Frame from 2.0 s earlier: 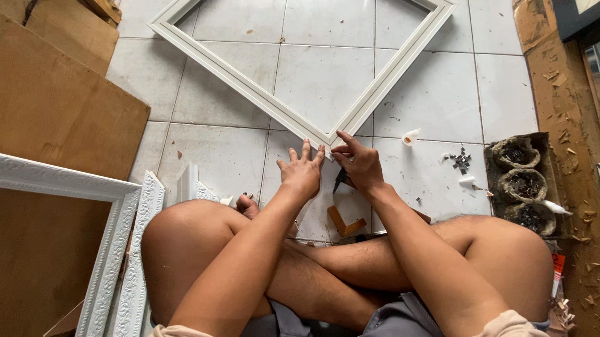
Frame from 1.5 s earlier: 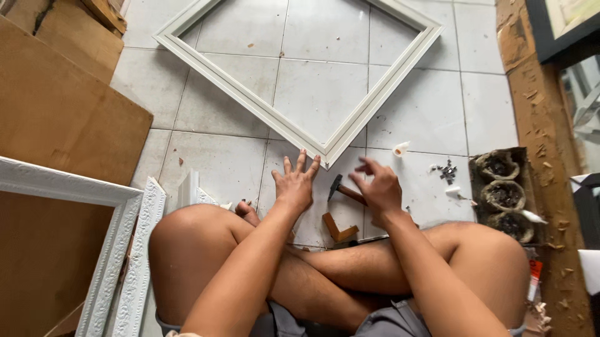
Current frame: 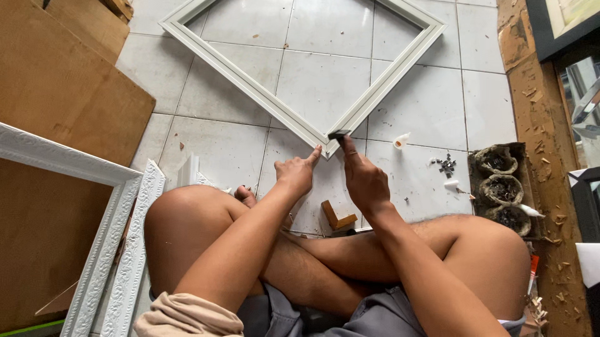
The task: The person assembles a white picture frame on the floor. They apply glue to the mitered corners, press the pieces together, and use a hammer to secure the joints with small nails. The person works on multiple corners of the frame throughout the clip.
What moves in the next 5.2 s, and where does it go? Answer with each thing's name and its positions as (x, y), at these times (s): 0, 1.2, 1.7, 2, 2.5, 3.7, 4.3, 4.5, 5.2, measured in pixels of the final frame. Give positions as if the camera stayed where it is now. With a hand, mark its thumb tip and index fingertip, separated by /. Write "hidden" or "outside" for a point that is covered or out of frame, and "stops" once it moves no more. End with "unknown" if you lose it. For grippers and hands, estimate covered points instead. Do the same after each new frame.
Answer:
small hammer with wooden handle: (349, 152) (337, 159) (367, 162) (376, 177) (391, 181) stops
L-shaped brown wooden corner piece: (337, 220) (337, 220) (337, 220) (337, 220) (332, 158) hidden hidden hidden hidden
left hand: (305, 173)/(319, 148) (305, 171)/(319, 146) (317, 166)/(314, 142) (305, 130)/(290, 136) (281, 116)/(284, 142) (266, 116)/(284, 139) (294, 113)/(289, 128) (346, 161)/(335, 130) (336, 183)/(338, 143)
right hand: (346, 161)/(341, 137) (339, 163)/(333, 141) (365, 174)/(366, 161) (364, 181)/(367, 171) (326, 167)/(332, 159) (321, 129)/(319, 128) (361, 111)/(359, 102) (448, 116)/(449, 118) (438, 159)/(438, 154)

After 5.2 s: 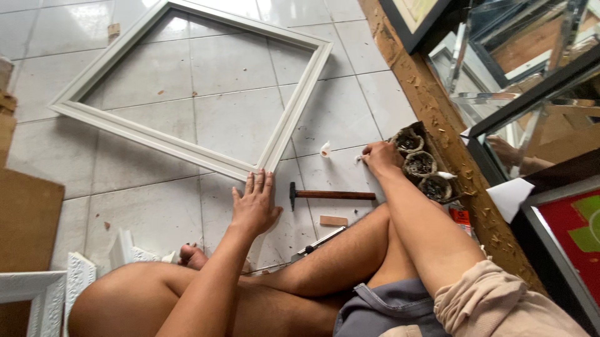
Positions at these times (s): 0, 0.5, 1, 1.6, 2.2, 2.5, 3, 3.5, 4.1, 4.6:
small hammer with wooden handle: (332, 195) (332, 195) (332, 195) (332, 195) (332, 195) (308, 194) (282, 158) (264, 175) (265, 173) (269, 172)
right hand: (363, 157)/(361, 153) (360, 156)/(362, 154) (265, 162)/(261, 158) (257, 168)/(258, 166) (260, 165)/(260, 157) (306, 201)/(310, 188) (289, 169)/(288, 140) (271, 186)/(258, 166) (272, 184)/(259, 165) (277, 184)/(265, 163)

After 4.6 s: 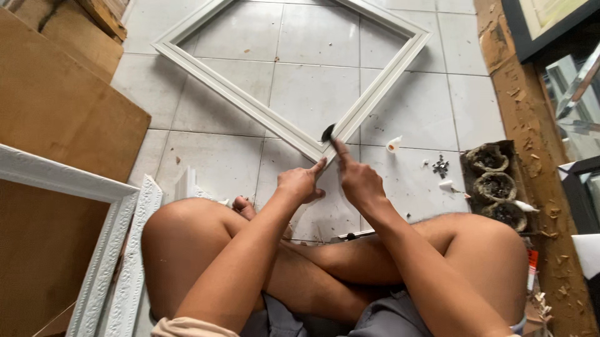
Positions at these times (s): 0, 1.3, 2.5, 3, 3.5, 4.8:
small hammer with wooden handle: (337, 149) (359, 201) stops
triangular plywood piece: hidden (282, 207) (325, 150) (325, 152) (327, 153) (330, 148)
small white glue bottle: (393, 144) (393, 144) (393, 144) (393, 144) hidden (359, 155)
left hand: (324, 191)/(324, 158) (167, 298)/(169, 295) (316, 153)/(313, 141) (314, 156)/(314, 146) (314, 156)/(315, 142) (328, 153)/(337, 139)
right hand: (340, 163)/(334, 140) (281, 218)/(281, 195) (338, 145)/(335, 136) (338, 148)/(335, 140) (377, 131)/(373, 115) (353, 158)/(361, 156)

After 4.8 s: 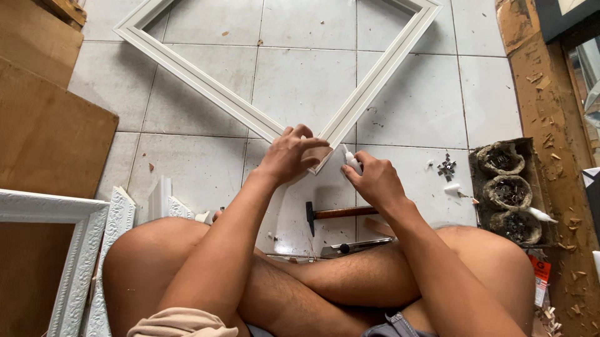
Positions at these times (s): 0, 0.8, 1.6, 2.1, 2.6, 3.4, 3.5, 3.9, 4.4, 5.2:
small white glue bottle: (352, 162) (348, 162) (345, 158) (344, 158) (341, 161) (334, 170) (334, 170) (332, 173) (344, 148) (333, 155)
right hand: (346, 167)/(355, 162) (343, 167)/(350, 164) (341, 161)/(349, 161) (340, 161)/(352, 166) (337, 163)/(348, 169) (331, 167)/(343, 175) (329, 170)/(343, 177) (329, 172)/(341, 178) (340, 151)/(334, 150) (327, 156)/(329, 163)

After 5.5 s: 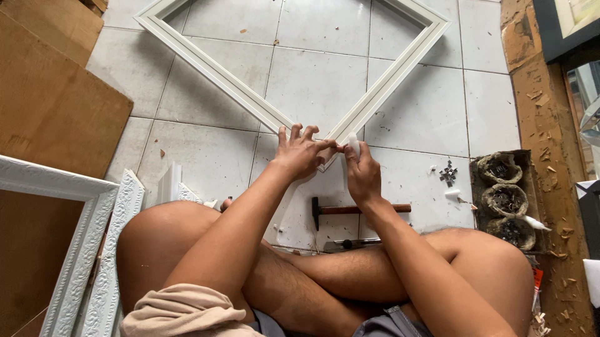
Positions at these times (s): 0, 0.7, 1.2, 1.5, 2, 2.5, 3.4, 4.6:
small white glue bottle: (353, 146) (354, 145) (348, 146) (347, 146) (347, 147) (355, 147) (312, 163) (318, 166)
left hand: (321, 162)/(333, 144) (320, 162)/(331, 145) (318, 160)/(327, 149) (298, 147)/(295, 136) (304, 149)/(292, 131) (306, 149)/(285, 121) (308, 149)/(281, 119) (307, 148)/(280, 119)
right hand: (347, 147)/(344, 151) (349, 146)/(346, 150) (344, 149)/(345, 151) (343, 149)/(345, 150) (343, 149)/(345, 151) (350, 146)/(344, 147) (307, 166)/(314, 170) (316, 168)/(321, 175)

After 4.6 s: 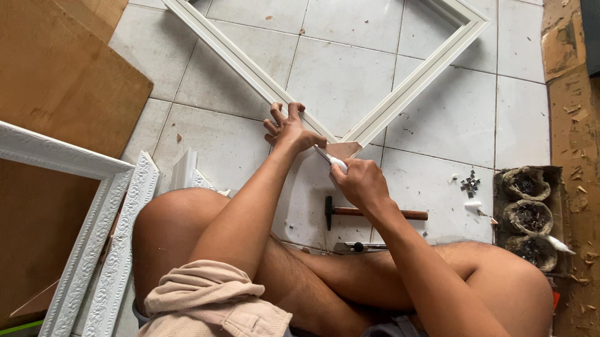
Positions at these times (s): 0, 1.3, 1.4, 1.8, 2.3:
small white glue bottle: (337, 164) (412, 159) (410, 158) (411, 155) (406, 155)
left hand: (327, 145)/(301, 112) (333, 146)/(311, 116) (323, 145)/(330, 137) (335, 171)/(336, 165) (338, 157)/(313, 156)
right hand: (335, 166)/(339, 174) (406, 161)/(412, 155) (403, 162)/(409, 158) stops

